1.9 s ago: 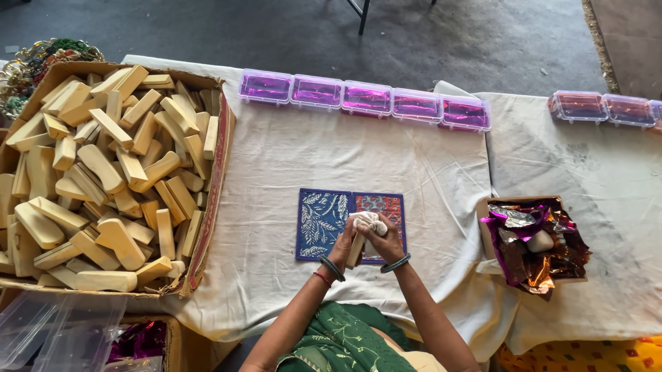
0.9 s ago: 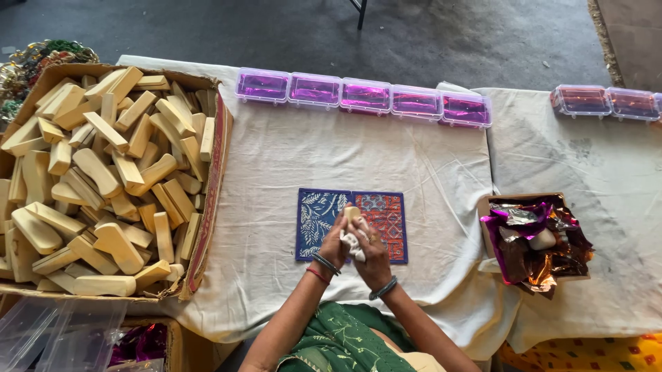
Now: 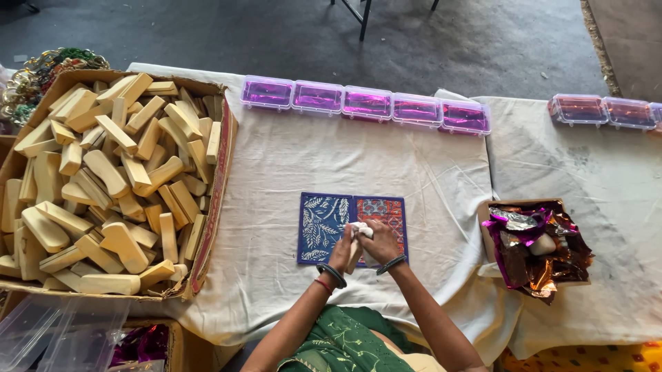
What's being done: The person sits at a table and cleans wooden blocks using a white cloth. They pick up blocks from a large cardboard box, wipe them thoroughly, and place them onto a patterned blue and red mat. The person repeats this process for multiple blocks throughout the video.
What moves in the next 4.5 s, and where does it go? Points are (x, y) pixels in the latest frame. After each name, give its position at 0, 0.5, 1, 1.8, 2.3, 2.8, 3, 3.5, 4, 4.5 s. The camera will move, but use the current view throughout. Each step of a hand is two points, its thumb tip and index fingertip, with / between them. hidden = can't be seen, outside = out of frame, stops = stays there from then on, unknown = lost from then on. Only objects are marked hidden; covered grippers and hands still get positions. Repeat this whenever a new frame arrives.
white cloth: (361, 229) (385, 231) (354, 240) (367, 230) (383, 222) (350, 252) (358, 228) (362, 233) (372, 219) (369, 230)
pale wooden block: (353, 252) (357, 241) (351, 237) (357, 248) (360, 241) (353, 233) (353, 242) (355, 247) (359, 251) (357, 254)
left hand: (347, 225)/(363, 237) (351, 225)/(363, 230) (347, 224)/(354, 217) (349, 224)/(366, 234) (353, 222)/(370, 235) (344, 221)/(356, 212) (343, 223)/(362, 226) (352, 227)/(362, 232) (353, 227)/(367, 235) (354, 230)/(366, 229)
right hand: (358, 234)/(362, 222) (392, 219)/(389, 210) (356, 241)/(351, 225) (364, 231)/(363, 220) (384, 216)/(384, 209) (347, 253)/(346, 233) (354, 228)/(357, 212) (361, 237)/(364, 228) (367, 218)/(369, 210) (364, 231)/(369, 215)

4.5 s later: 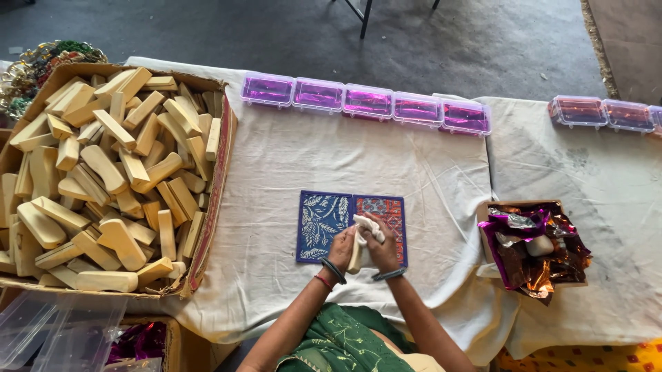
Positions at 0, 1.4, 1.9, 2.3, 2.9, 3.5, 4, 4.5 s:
white cloth: (368, 227) (349, 255) (358, 245) (356, 227) (352, 232) (362, 222) (355, 248) (356, 256)
pale wooden block: (356, 251) (345, 230) (357, 237) (354, 240) (353, 236) (353, 240) (345, 231) (351, 234)
left hand: (353, 227)/(365, 226) (339, 218)/(350, 222) (355, 233)/(364, 230) (346, 225)/(357, 222) (340, 223)/(358, 218) (339, 219)/(362, 229) (337, 224)/(338, 217) (351, 232)/(353, 231)
right hand: (364, 228)/(369, 212) (343, 259)/(350, 238) (353, 245)/(356, 230) (354, 228)/(357, 214) (345, 238)/(349, 219) (359, 227)/(359, 210) (347, 246)/(349, 236) (351, 257)/(348, 252)

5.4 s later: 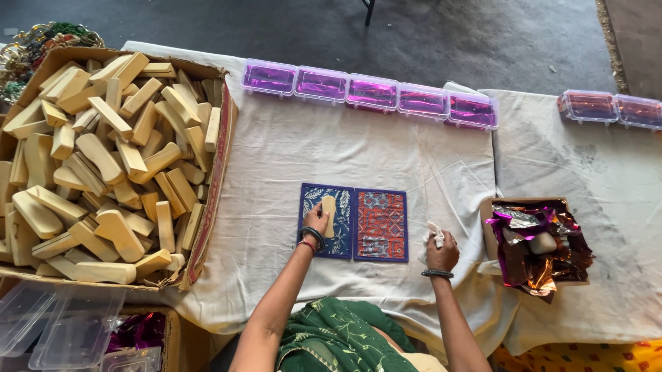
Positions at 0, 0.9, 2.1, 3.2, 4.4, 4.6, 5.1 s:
white cloth: (435, 235) (425, 243) (424, 243) (352, 218) (368, 193) (353, 202) (354, 189)
pale wooden block: (328, 216) (305, 214) stops
pale wooden block: (183, 189) (183, 189) (172, 184) (355, 210) (357, 209) (350, 212) (348, 204)
left hand: (328, 211)/(323, 200) (305, 214)/(301, 205) (185, 175)/(174, 179) (351, 207)/(358, 195) (357, 229)/(349, 216) (353, 230)/(349, 221) (353, 226)/(347, 211)
right hand: (431, 233)/(439, 230) (418, 243)/(434, 231) (410, 250)/(422, 233) (344, 226)/(351, 212) (368, 196)/(371, 188) (353, 213)/(352, 197) (357, 197)/(356, 185)

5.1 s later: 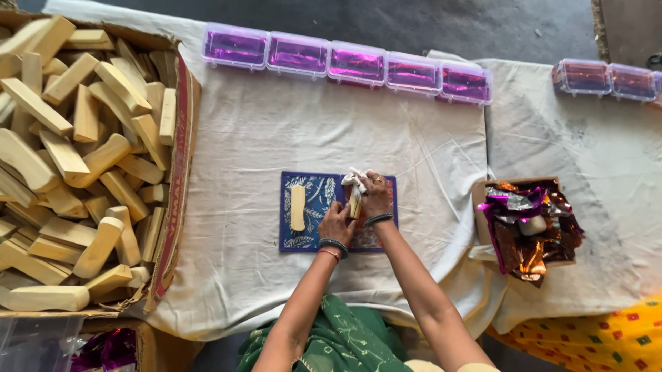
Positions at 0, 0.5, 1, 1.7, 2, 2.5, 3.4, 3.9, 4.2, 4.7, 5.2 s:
white cloth: (356, 181) (358, 180) (361, 177) (366, 197) (367, 186) (363, 210) (373, 194) (354, 204) (367, 186) stops
right hand: (359, 190)/(358, 177) (366, 189)/(362, 176) (369, 190)/(366, 176) (365, 210)/(365, 197) (368, 195)/(372, 184) (372, 225)/(369, 215) (376, 194)/(382, 187) (357, 214)/(355, 205) (371, 194)/(374, 183) stops

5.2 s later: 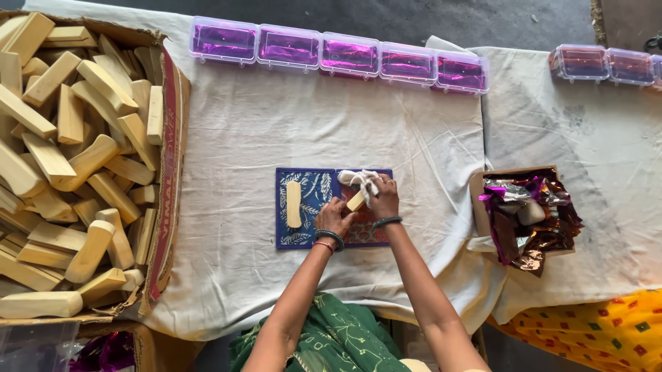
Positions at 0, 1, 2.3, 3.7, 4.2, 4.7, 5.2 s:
white cloth: (361, 181) (360, 197) (354, 184) (366, 189) (361, 194) (366, 184) (370, 192)
pale wooden block: (357, 200) (358, 206) (349, 212) (363, 193) (366, 187) (359, 200) (354, 202)
left hand: (357, 215)/(348, 205) (360, 207)/(358, 204) (351, 225)/(342, 208) (361, 209)/(357, 196) (353, 202)/(354, 200) (362, 213)/(355, 197) (348, 212)/(341, 200)
right hand: (366, 185)/(369, 177) (364, 201)/(367, 194) (354, 198)/(360, 183) (368, 200)/(372, 190) (361, 206)/(366, 196) (365, 190)/(366, 177) (371, 189)/(378, 191)

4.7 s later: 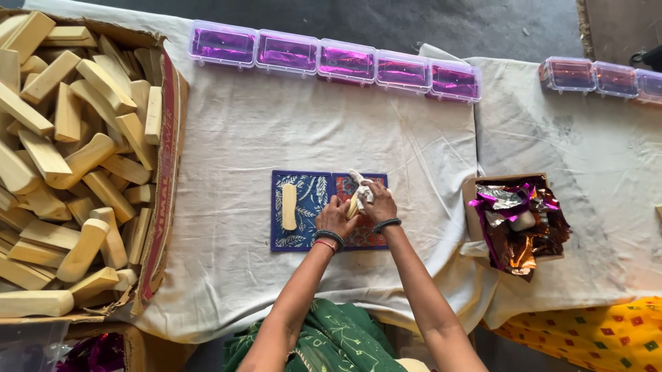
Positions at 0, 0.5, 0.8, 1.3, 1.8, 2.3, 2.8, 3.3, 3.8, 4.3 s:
white cloth: (362, 189) (366, 197) (364, 197) (364, 202) (367, 206) (369, 211) (378, 214) (366, 213) (363, 207) (365, 205)
pale wooden block: (355, 205) (349, 206) (347, 208) (345, 204) (349, 210) (349, 217) (359, 214) (358, 216) (355, 215) (343, 209)
left hand: (358, 218)/(351, 202) (343, 216)/(337, 204) (343, 217)/(337, 204) (342, 207)/(329, 200) (336, 219)/(337, 206) (348, 225)/(342, 212) (356, 220)/(350, 205) (355, 219)/(355, 198) (349, 225)/(355, 207) (347, 217)/(338, 203)
right hand: (361, 195)/(362, 182) (366, 193)/(373, 195) (349, 216)/(356, 198) (355, 213)/(359, 201) (356, 219)/(361, 206) (360, 228)/(362, 213) (372, 229)/(372, 206) (357, 213)/(365, 198) (359, 205)/(365, 198) (356, 215)/(360, 201)

